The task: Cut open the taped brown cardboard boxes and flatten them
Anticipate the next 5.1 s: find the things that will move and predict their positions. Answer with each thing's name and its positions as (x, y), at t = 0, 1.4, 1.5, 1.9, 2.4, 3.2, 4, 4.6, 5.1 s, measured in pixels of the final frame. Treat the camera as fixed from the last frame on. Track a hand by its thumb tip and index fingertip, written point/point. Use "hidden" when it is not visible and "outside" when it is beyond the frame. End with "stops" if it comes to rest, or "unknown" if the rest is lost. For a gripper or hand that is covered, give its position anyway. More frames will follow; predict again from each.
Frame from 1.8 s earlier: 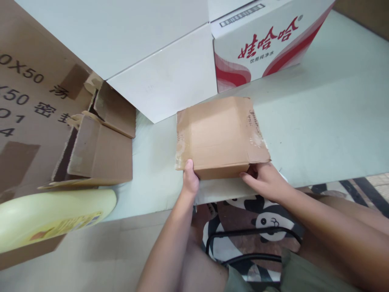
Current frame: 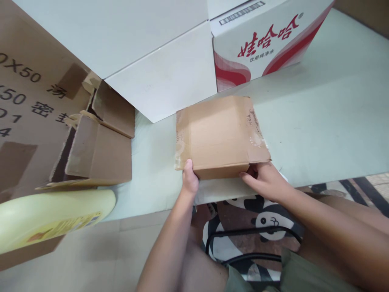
left hand: (185, 158)/(187, 147) (184, 158)/(192, 151) stops

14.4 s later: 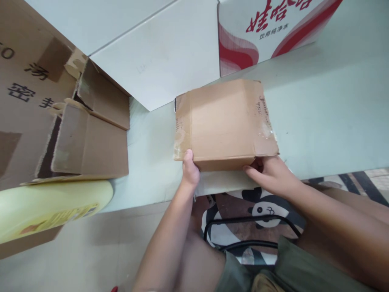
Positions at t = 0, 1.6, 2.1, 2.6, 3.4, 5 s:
small brown cardboard box: (224, 125) (227, 127) (228, 128) (228, 128) (237, 128) hidden
right hand: (246, 168)/(253, 172) (246, 169)/(249, 171) (249, 168)/(257, 170) (252, 163)/(256, 154) (278, 159)/(268, 153) (301, 146)/(281, 134)

